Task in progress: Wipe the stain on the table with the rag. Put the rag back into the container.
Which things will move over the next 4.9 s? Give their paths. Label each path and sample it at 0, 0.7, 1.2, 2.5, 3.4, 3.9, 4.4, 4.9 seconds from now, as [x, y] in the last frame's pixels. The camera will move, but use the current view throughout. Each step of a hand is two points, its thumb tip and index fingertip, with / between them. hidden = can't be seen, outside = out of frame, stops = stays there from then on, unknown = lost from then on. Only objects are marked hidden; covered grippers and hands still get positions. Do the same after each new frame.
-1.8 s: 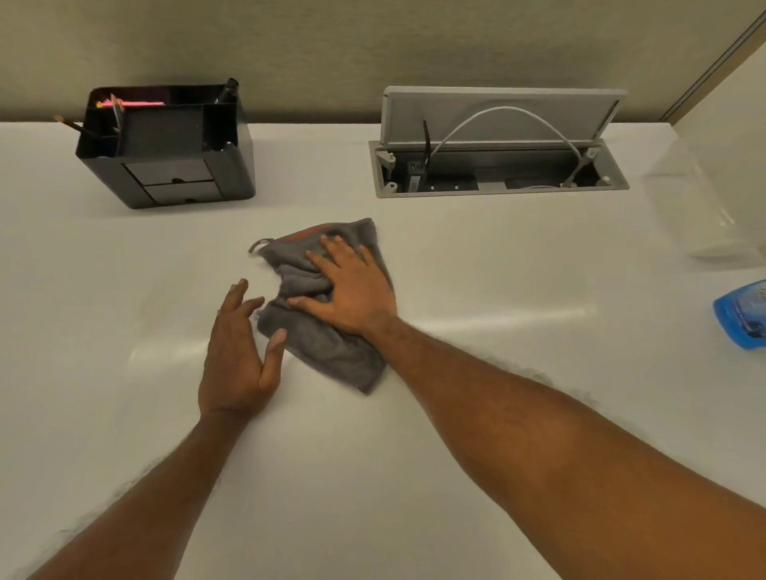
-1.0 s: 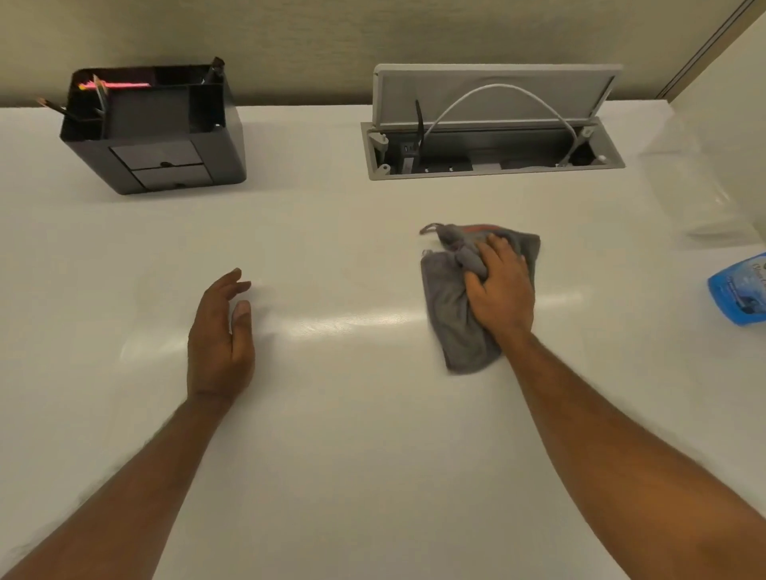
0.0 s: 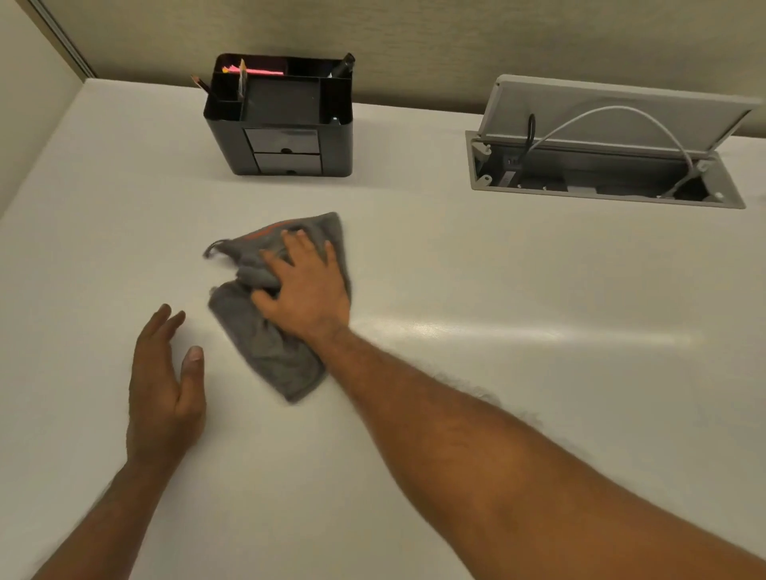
grey cloth rag: [283, 301] [392, 451] [532, 427] outside outside outside outside outside
left hand: [192, 348]/[179, 312] [232, 356]/[223, 333] [352, 377]/[330, 342] outside outside/[700, 281] [756, 378]/[624, 246] [746, 334]/[698, 226] [731, 315]/[736, 281]
right hand: [255, 291]/[265, 252] [376, 442]/[369, 390] [528, 399]/[528, 359] [761, 517]/outside outside outside outside outside

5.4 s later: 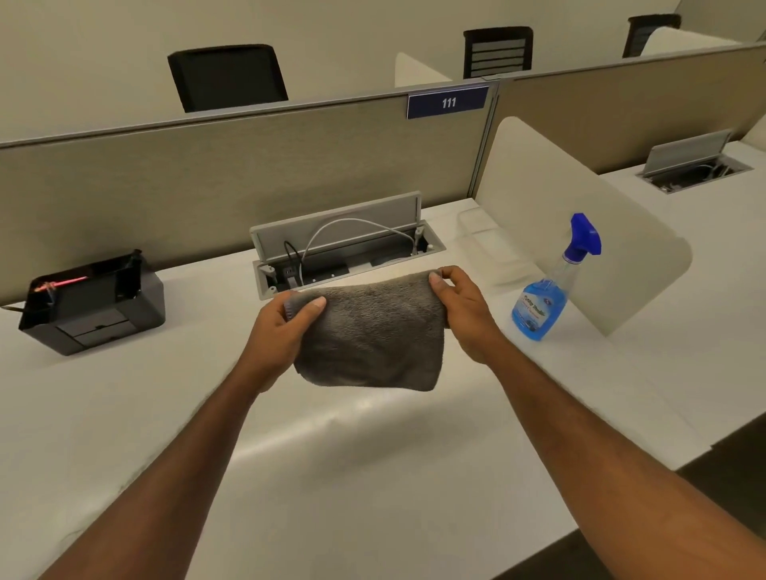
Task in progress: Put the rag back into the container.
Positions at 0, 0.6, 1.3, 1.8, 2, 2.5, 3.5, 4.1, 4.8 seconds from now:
grey cloth rag: [370, 334] [375, 353] [441, 300] [486, 216] [500, 208] [509, 228] [501, 244] [503, 254] [506, 249]
left hand: [319, 301]/[322, 299] [343, 354]/[310, 299] [418, 301]/[388, 243] [465, 211]/[433, 158] [481, 203]/[447, 157] [495, 223]/[465, 191] [525, 260]/[511, 259] [499, 242]/[482, 243] [503, 241]/[489, 239]
right hand: [433, 272]/[425, 278] [423, 338]/[433, 303] [484, 285]/[488, 272] [512, 176]/[504, 162] [527, 168]/[520, 155] [527, 203]/[523, 192] [514, 252]/[522, 248] [503, 249]/[501, 243] [510, 237]/[509, 234]

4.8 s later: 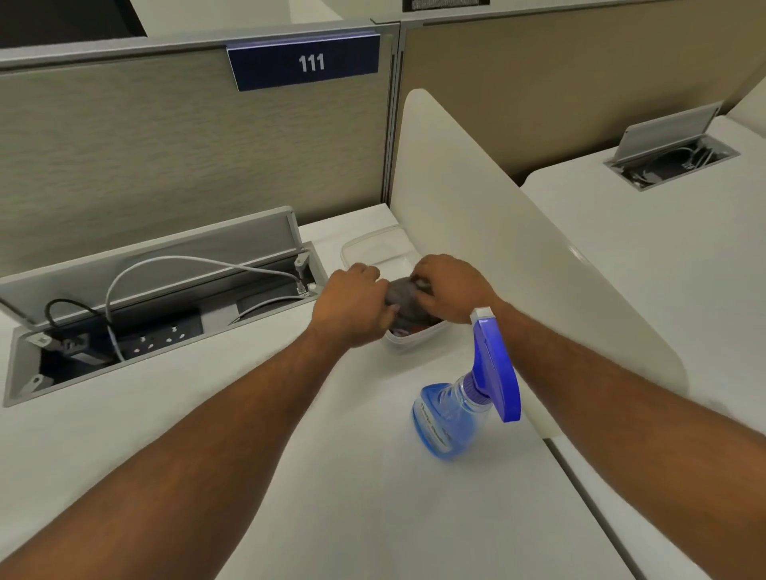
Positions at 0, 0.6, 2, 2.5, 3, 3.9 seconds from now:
blue spray bottle: [461, 399] [455, 402] [474, 252] [402, 213] [381, 215] [382, 223]
left hand: [397, 304]/[381, 293] [335, 415]/[328, 393] [399, 315]/[366, 298] stops
right hand: [413, 291]/[414, 282] [472, 419]/[456, 388] [451, 188]/[467, 171] [384, 165]/[396, 140] [364, 184]/[366, 172] [378, 181]/[377, 175]

